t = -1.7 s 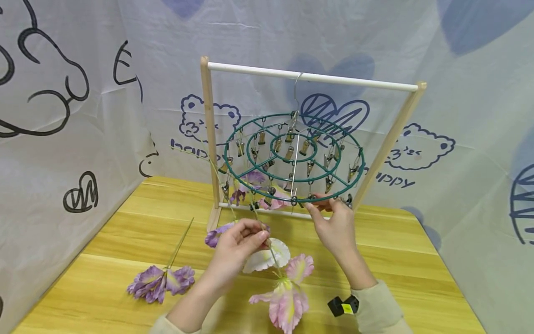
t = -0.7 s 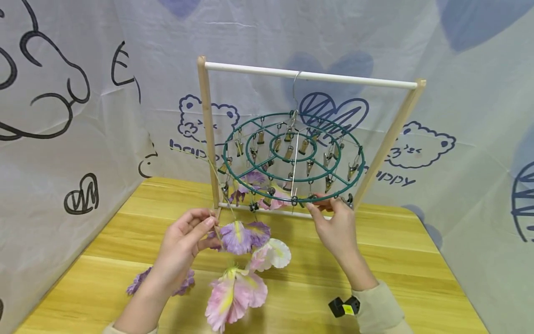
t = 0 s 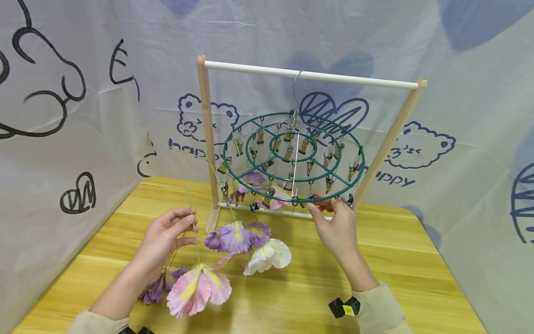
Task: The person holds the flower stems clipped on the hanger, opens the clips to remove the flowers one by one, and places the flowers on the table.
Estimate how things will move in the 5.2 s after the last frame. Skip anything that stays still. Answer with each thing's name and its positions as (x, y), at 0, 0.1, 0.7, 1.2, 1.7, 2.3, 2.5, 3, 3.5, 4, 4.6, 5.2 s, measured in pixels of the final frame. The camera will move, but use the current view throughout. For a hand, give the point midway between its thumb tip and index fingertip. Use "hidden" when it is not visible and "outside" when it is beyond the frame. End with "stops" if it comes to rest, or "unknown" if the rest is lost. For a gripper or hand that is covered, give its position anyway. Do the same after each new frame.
left hand: (199, 213) (199, 213) (213, 224) (219, 226) (218, 232) (217, 237) (216, 235) (214, 221) (206, 195) (202, 186) (229, 191) (244, 193)
right hand: (306, 202) (306, 202) (307, 202) (307, 202) (308, 203) (309, 199) (310, 196) (311, 196) (312, 200) (310, 206) (275, 214) (259, 207)

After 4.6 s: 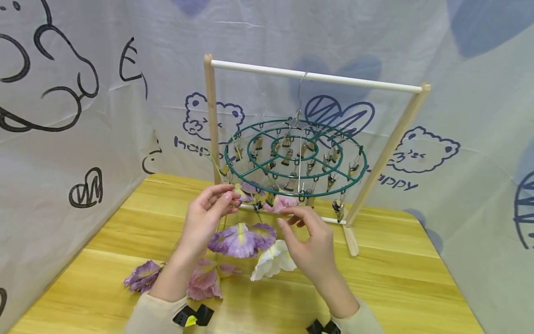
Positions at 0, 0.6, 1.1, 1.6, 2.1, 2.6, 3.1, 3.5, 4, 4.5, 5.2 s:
left hand: (234, 190) (248, 192) (253, 193) stops
right hand: (279, 213) (263, 206) (257, 202) (263, 204) (264, 206) (265, 207) (266, 206) (267, 207) stops

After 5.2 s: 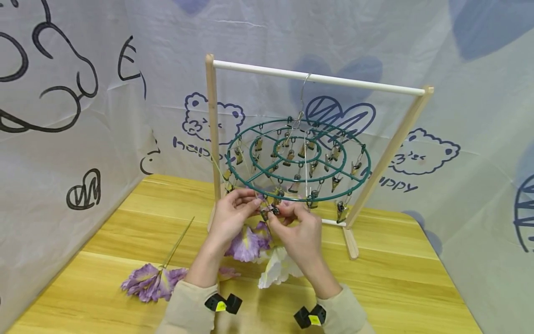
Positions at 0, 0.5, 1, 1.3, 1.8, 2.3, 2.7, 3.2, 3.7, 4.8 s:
white artificial flower: (278, 265) (280, 266) (286, 269) (285, 277) (284, 295) (277, 311) (267, 318) (284, 325) (305, 320) (241, 293)
left hand: (257, 196) (259, 198) (263, 205) (264, 211) (265, 221) (260, 233) (252, 242) (265, 255) (274, 261) (224, 224)
right hand: (271, 212) (273, 210) (276, 208) (278, 207) (285, 206) (289, 207) (290, 207) (291, 208) (293, 207) (296, 209)

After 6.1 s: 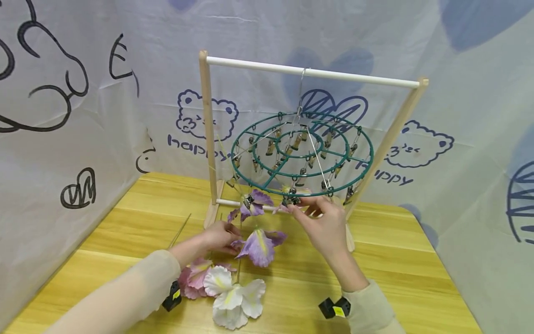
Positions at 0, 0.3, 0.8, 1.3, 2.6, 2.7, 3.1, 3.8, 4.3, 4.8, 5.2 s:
purple artificial flower: (259, 245) (259, 245) (259, 245) (259, 245) (259, 245) (259, 245) (259, 245) (241, 243) (251, 245) stops
green round clip hanger: (302, 154) (302, 154) (303, 154) (301, 155) (291, 153) (291, 153) (291, 153) (291, 154) (295, 154) stops
left hand: (242, 236) (247, 236) (250, 233) (246, 231) (227, 196) (227, 194) (228, 185) (232, 187) (239, 193) stops
right hand: (291, 203) (291, 203) (294, 204) (292, 204) (285, 204) (282, 205) (257, 206) (243, 198) (251, 200) (254, 203) (256, 203)

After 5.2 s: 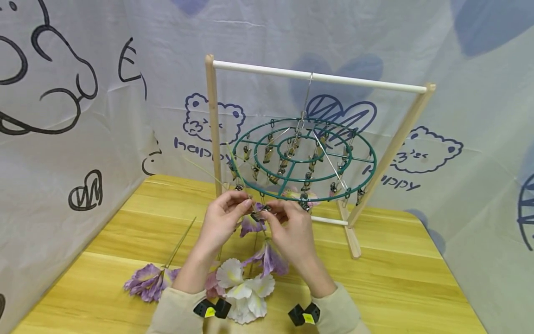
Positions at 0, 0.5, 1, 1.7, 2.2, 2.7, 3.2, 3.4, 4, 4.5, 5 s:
purple artificial flower: (268, 257) (269, 257) (272, 258) (276, 257) (276, 258) (269, 255) (272, 254) (272, 257) (266, 264) (257, 275) (260, 282)
left hand: (250, 199) (250, 199) (250, 199) (249, 198) (250, 199) (245, 197) (243, 196) (242, 197) (231, 201) (232, 205) (241, 214)
right hand: (263, 208) (264, 208) (266, 207) (268, 208) (268, 208) (271, 207) (278, 204) (283, 203) (299, 204) (313, 207) (319, 206)

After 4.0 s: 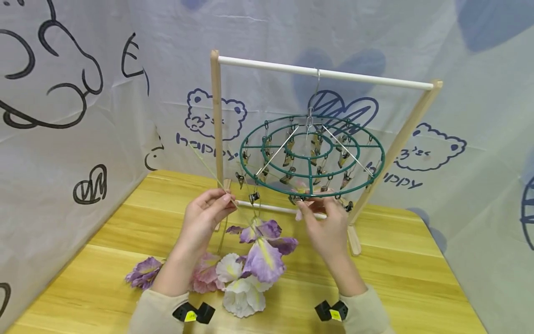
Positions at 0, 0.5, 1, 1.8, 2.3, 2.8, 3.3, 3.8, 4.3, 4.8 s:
purple artificial flower: (263, 256) (254, 267) (257, 274) (287, 286) (290, 285) (289, 284) (289, 284) (289, 285) (294, 285) (302, 285)
green round clip hanger: (312, 156) (313, 156) (307, 156) (305, 156) stops
left hand: (231, 195) (232, 200) (242, 209) (274, 221) (283, 227) (282, 227) (280, 228) (277, 228) unknown
right hand: (299, 199) (312, 203) (319, 202) (320, 204) (319, 204) (320, 205) (319, 205) (319, 205) (317, 207) (314, 209)

